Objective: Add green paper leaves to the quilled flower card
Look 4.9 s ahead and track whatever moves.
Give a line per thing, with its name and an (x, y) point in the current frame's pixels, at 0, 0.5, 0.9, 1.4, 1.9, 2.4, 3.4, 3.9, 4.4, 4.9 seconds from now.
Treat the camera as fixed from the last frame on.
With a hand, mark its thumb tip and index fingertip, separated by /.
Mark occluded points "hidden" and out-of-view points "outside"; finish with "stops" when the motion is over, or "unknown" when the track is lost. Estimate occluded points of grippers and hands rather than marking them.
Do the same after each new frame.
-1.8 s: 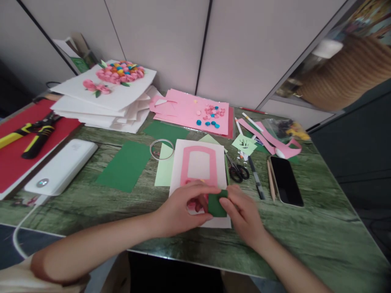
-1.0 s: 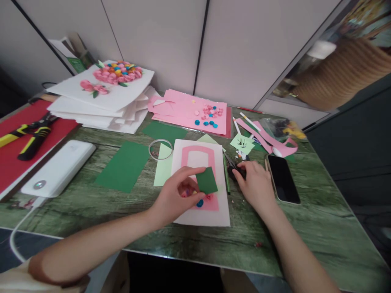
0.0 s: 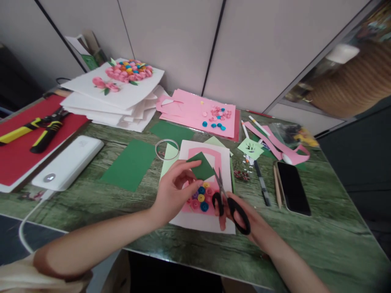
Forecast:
small dark green paper square: (202, 167) (208, 177) (206, 178) (206, 178) (204, 180) (205, 180) (213, 184) (210, 182) (217, 193) (245, 195)
black-handled scissors: (225, 202) (223, 214) (223, 213) (222, 213) (222, 213) (222, 213) (247, 173) stops
black and clear gel pen: (261, 182) (261, 182) (261, 182) (261, 182) (261, 182) (261, 182) (261, 182) (260, 171) (269, 199) (299, 204)
left hand: (203, 183)/(202, 165) (208, 193)/(207, 171) (209, 193)/(203, 166) (209, 192)/(201, 167) (210, 195)/(200, 170) (205, 189)/(200, 171) (208, 192)/(210, 186) (205, 190)/(208, 177) (211, 200)/(214, 191) (217, 236)/(215, 232)
right hand: (230, 212)/(219, 210) (215, 219)/(220, 223) (216, 217)/(220, 221) (215, 223)/(224, 224) (213, 219)/(218, 221) (214, 220)/(217, 218) (248, 179)/(254, 181) (261, 176)/(265, 177) (262, 180)/(256, 172) (250, 189)/(264, 187)

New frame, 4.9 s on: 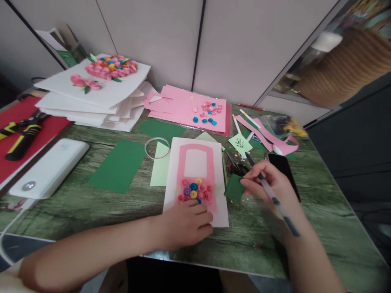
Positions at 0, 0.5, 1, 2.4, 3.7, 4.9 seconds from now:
small dark green paper square: (235, 189) (219, 199) (212, 196) stops
black and clear gel pen: (272, 195) (234, 205) (221, 198) (245, 177) (241, 179) (245, 181)
white card with pink quilled flower basket: (196, 178) (194, 163) stops
left hand: (209, 231)/(208, 227) (202, 208)/(205, 208) (202, 210)/(207, 203) (206, 230)/(211, 204) (205, 232)/(211, 203) (209, 232)/(209, 199)
right hand: (240, 182)/(253, 179) (221, 193)/(225, 190) (216, 189)/(218, 187) (216, 181)/(226, 193) (214, 182)/(223, 194) (217, 183)/(227, 195)

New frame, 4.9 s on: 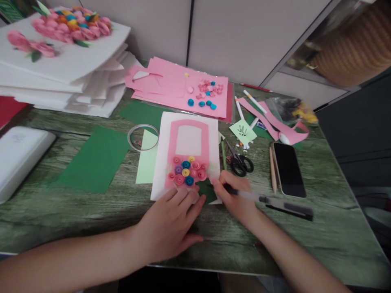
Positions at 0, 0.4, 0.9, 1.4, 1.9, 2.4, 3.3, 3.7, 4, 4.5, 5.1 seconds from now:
black and clear gel pen: (264, 200) (266, 200) (266, 199) (265, 195) (264, 195) (262, 196) (263, 190) (259, 193) (257, 193) (258, 194) (264, 194)

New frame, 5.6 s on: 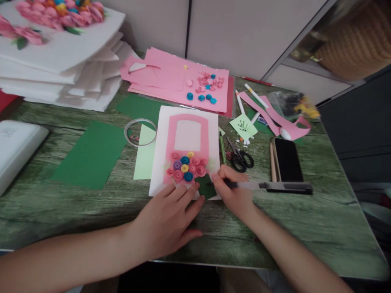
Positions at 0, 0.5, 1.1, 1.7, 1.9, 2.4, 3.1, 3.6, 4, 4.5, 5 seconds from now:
black and clear gel pen: (262, 186) (260, 192) (261, 187) (258, 188) (260, 183) (258, 188) (258, 184) (258, 179) (254, 177) (253, 176) (250, 172)

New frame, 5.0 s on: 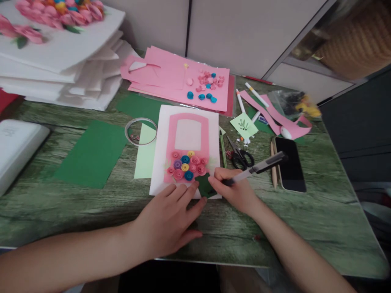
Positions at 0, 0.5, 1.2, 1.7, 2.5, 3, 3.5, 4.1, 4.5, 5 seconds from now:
black and clear gel pen: (250, 171) (253, 173) (251, 171) (250, 168) (264, 176) (260, 181) (261, 174) (260, 183) (277, 188) (247, 221)
right hand: (210, 178)/(227, 188) (209, 178)/(225, 188) (210, 176)/(226, 187) (211, 177)/(227, 187) (212, 172)/(224, 184) (209, 172)/(221, 184) (213, 173)/(226, 186) (210, 172)/(220, 185) (220, 169)/(223, 175) (217, 177)/(215, 177)

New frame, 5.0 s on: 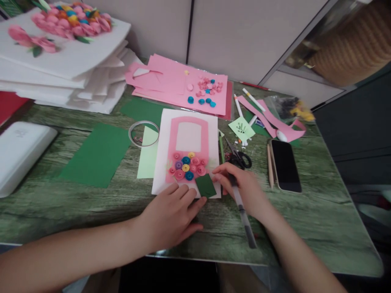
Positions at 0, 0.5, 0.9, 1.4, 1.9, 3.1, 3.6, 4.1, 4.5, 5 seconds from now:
small dark green paper square: (206, 186) (210, 184) (204, 181) (190, 160) (186, 153) (205, 186) (210, 205) (190, 162) (203, 180) (205, 183)
black-handled scissors: (237, 157) (237, 157) (237, 157) (236, 158) (235, 158) (200, 201) (201, 212) (215, 193) (233, 173) (233, 174)
black and clear gel pen: (243, 212) (250, 223) (265, 250) (231, 184) (228, 167) stops
left hand: (201, 224)/(205, 198) (200, 208)/(196, 211) (195, 185)/(182, 187) (186, 168)/(174, 167) (180, 161)/(170, 161) (195, 194)/(191, 184) (200, 210)/(195, 200) (185, 174)/(179, 169) (196, 188)/(191, 183) (197, 190)/(197, 185)
right hand: (216, 177)/(214, 177) (220, 182)/(224, 182) (218, 177)/(222, 178) (227, 155)/(215, 149) (238, 155)/(242, 153) (196, 207)/(196, 199) (192, 222)/(190, 205) (217, 202)/(202, 194) (213, 183)/(219, 173) (215, 182)/(218, 176)

